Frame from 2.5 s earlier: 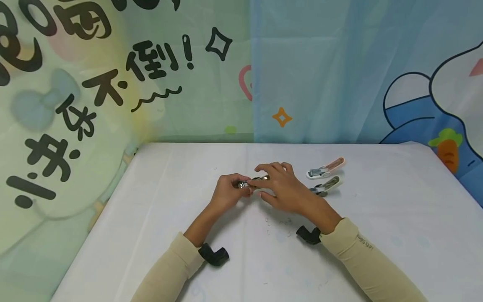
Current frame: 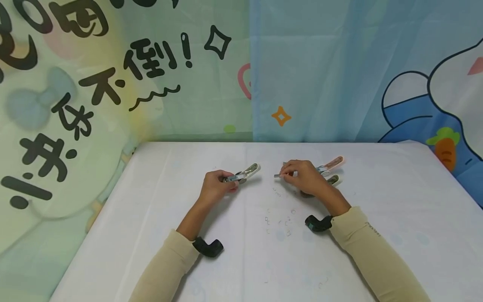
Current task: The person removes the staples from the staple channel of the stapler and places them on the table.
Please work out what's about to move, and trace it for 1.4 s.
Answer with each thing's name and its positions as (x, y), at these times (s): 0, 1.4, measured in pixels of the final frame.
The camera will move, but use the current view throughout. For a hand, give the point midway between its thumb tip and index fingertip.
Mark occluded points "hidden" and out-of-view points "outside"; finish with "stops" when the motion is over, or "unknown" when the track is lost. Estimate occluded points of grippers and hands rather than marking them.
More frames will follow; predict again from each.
green and white stapler: (242, 175) (280, 194)
left hand: (246, 179) (279, 198)
right hand: (289, 175) (303, 186)

